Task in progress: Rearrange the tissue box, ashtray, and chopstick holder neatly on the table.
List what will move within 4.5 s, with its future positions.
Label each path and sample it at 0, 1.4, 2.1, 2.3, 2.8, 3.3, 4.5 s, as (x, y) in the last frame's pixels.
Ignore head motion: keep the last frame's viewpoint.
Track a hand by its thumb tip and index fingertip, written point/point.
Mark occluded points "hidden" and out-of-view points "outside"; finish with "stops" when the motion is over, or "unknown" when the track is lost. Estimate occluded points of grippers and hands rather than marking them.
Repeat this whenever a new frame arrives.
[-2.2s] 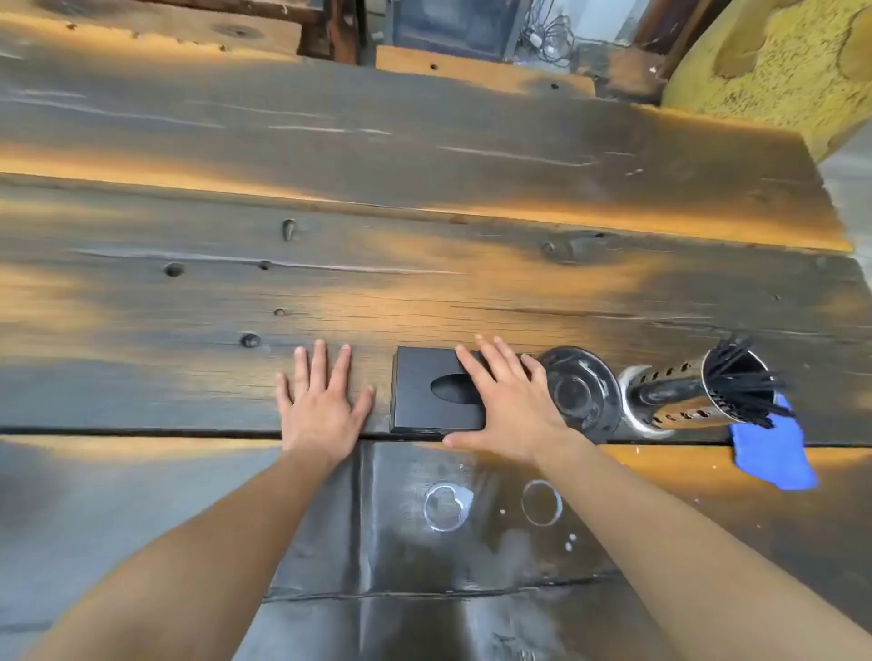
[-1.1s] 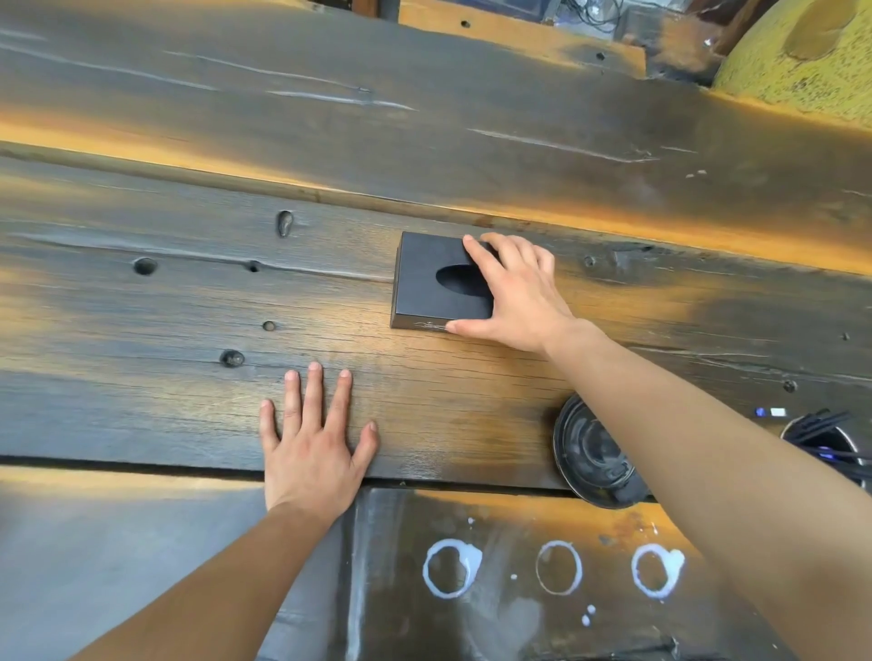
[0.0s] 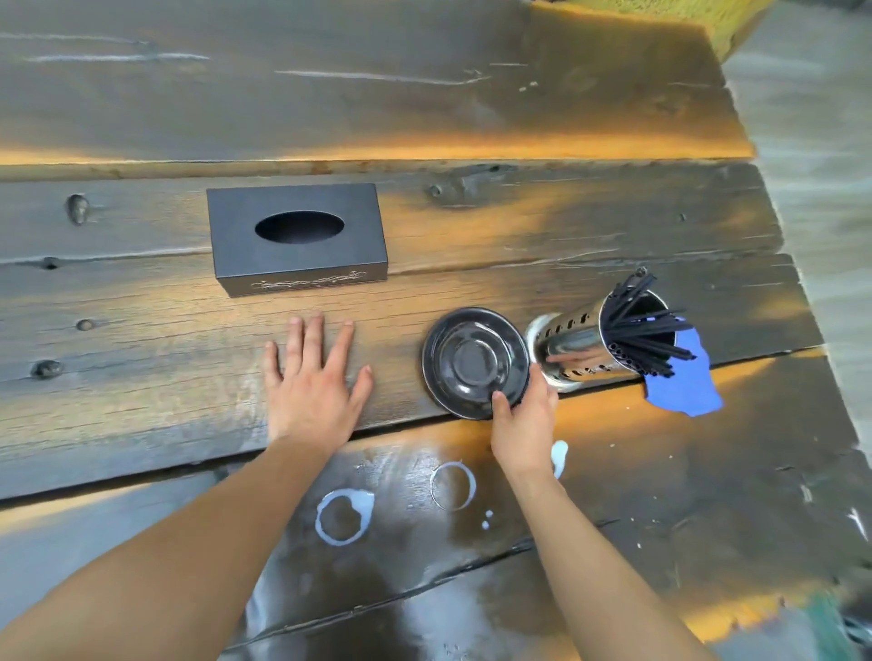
round black ashtray: (476, 363) (439, 231) stops
steel chopstick holder with black chopsticks: (602, 339) (602, 339) (607, 339) (610, 333) (588, 258) (558, 200) (553, 202)
blue cloth: (684, 379) (684, 379) (684, 379) (684, 379) (684, 379) (684, 379) (662, 354)
right hand: (502, 399)/(531, 368) (464, 263)/(501, 254) (535, 359)/(598, 354) (553, 352)/(590, 357) (538, 284)/(578, 286) (510, 231)/(568, 211) (640, 350)/(653, 341)

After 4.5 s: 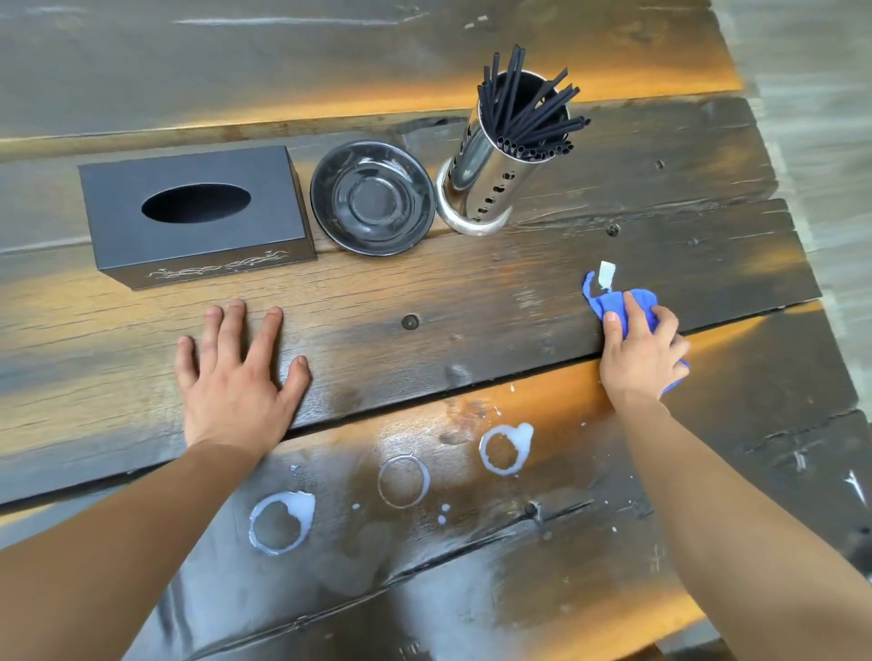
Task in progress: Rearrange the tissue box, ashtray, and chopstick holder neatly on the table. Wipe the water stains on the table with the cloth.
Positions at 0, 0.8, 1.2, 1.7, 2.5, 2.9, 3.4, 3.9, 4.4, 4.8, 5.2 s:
blue cloth: (636, 320) (334, 428) (255, 457) (211, 554) outside (403, 533) (371, 544) (389, 648) outside (665, 524) (626, 503)
left hand: (296, 359)/(269, 313) (159, 492)/(136, 448) (136, 561)/(90, 516) (137, 559)/(88, 515) (247, 587)/(215, 535) (255, 582)/(218, 533) (254, 579)/(216, 532) (257, 579)/(217, 534) (336, 550)/(303, 502) (349, 545)/(314, 498) (350, 544)/(315, 498)
right hand: (613, 317)/(628, 306) (354, 398)/(352, 369) (269, 438)/(263, 381) (222, 531)/(203, 479) outside (412, 446)/(406, 405) (359, 492)/(335, 451) (370, 622)/(340, 574) (457, 645)/(434, 609) (680, 492)/(694, 461) (599, 462)/(617, 422)

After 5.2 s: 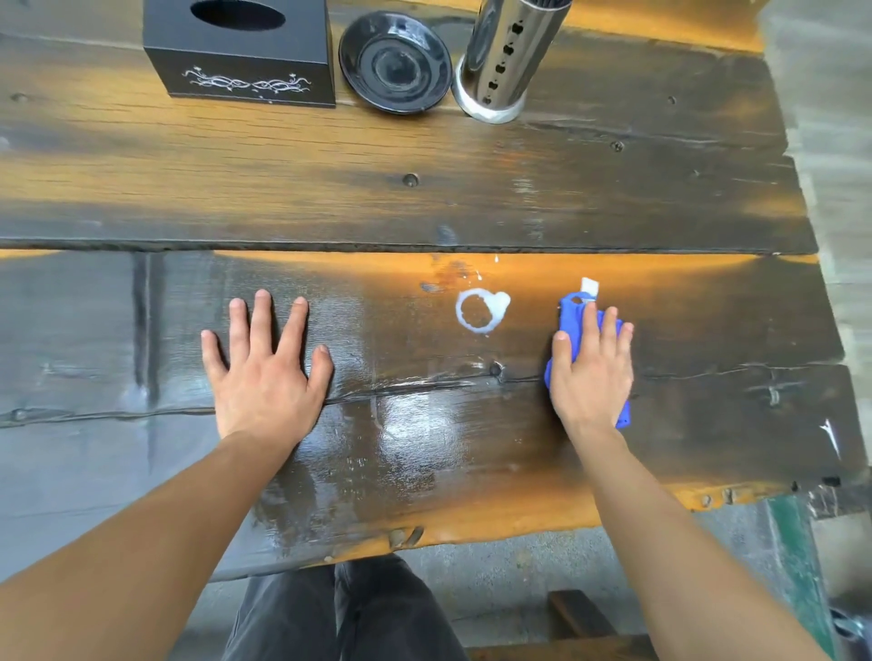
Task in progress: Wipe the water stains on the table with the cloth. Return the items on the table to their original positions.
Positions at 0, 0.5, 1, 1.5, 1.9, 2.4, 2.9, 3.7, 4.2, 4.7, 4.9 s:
black tissue box: (240, 41) (240, 41) (240, 41) (240, 41) (240, 41) (240, 41) (240, 41) (240, 41) (234, 37) (249, 131) (258, 158)
blue cloth: (583, 349) (447, 412) (560, 274) (447, 287) (418, 410) (589, 429) (616, 430) (528, 393) stops
left hand: (317, 347)/(293, 300) (317, 347)/(293, 300) (317, 347)/(294, 299) (317, 345)/(295, 299) (315, 348)/(293, 302) (315, 349)/(292, 304) (306, 342)/(299, 305) (156, 236)/(115, 186) stops
right hand: (567, 336)/(592, 313) (422, 410)/(422, 373) (572, 262)/(575, 240) (423, 302)/(413, 267) (388, 435)/(361, 405) (560, 414)/(562, 379) (593, 394)/(616, 358) (210, 68)/outside (211, 73)/outside (228, 181)/(242, 82) (239, 208)/(251, 109)

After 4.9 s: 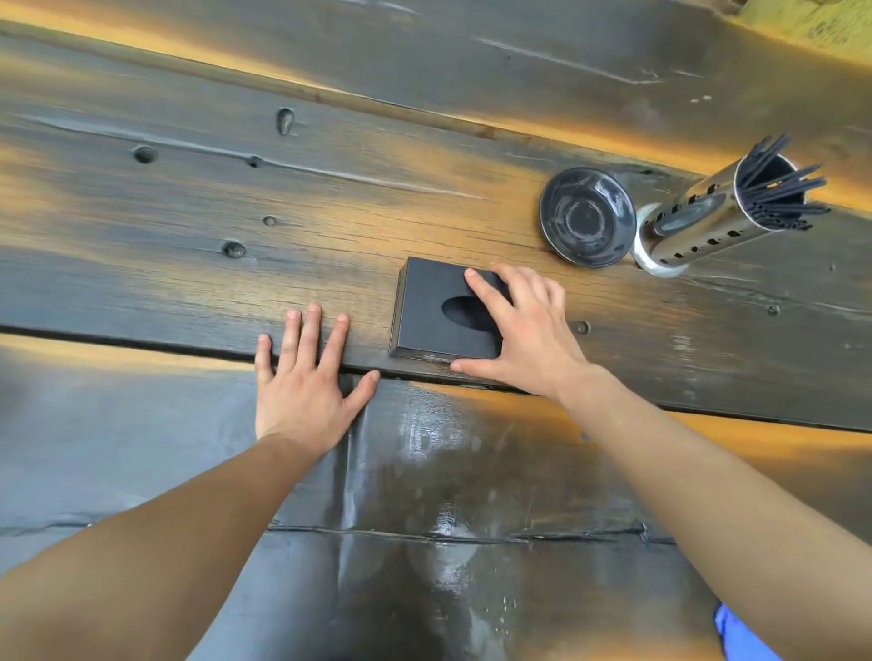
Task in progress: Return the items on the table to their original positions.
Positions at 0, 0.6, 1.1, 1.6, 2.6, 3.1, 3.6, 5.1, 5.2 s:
round black ashtray: (587, 217) (587, 217) (587, 217) (589, 220) (597, 340) (598, 350) stops
steel chopstick holder with black chopsticks: (719, 214) (719, 214) (719, 214) (719, 214) (719, 214) (719, 214) (713, 212) (704, 343) (702, 342)
left hand: (372, 370)/(338, 313) (370, 369)/(337, 314) (499, 451)/(454, 410) (521, 443)/(455, 405) stops
right hand: (455, 364)/(476, 272) (449, 380)/(468, 284) (591, 287)/(611, 275) (616, 255)/(623, 254) (634, 370)/(633, 363) (639, 365)/(649, 360) (687, 238)/(758, 215) (704, 391)/(747, 361) (698, 390)/(746, 356)

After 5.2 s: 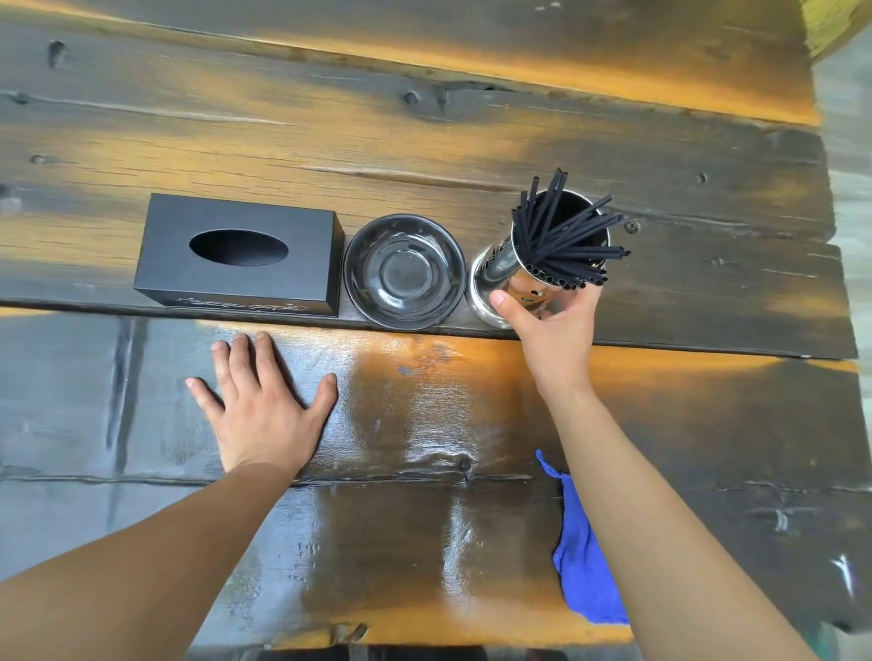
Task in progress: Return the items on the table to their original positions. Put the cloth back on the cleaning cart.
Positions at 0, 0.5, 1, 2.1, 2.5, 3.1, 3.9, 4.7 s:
steel chopstick holder with black chopsticks: (534, 260) (518, 268) (518, 268) (518, 268) hidden hidden hidden hidden
blue cloth: (585, 559) (585, 559) (600, 551) outside outside outside outside outside
left hand: (326, 375)/(254, 339) (325, 374)/(251, 338) (325, 378)/(255, 342) outside outside outside outside outside
right hand: (495, 302)/(559, 264) (551, 439)/(588, 405) (566, 528)/(579, 497) outside outside outside outside outside

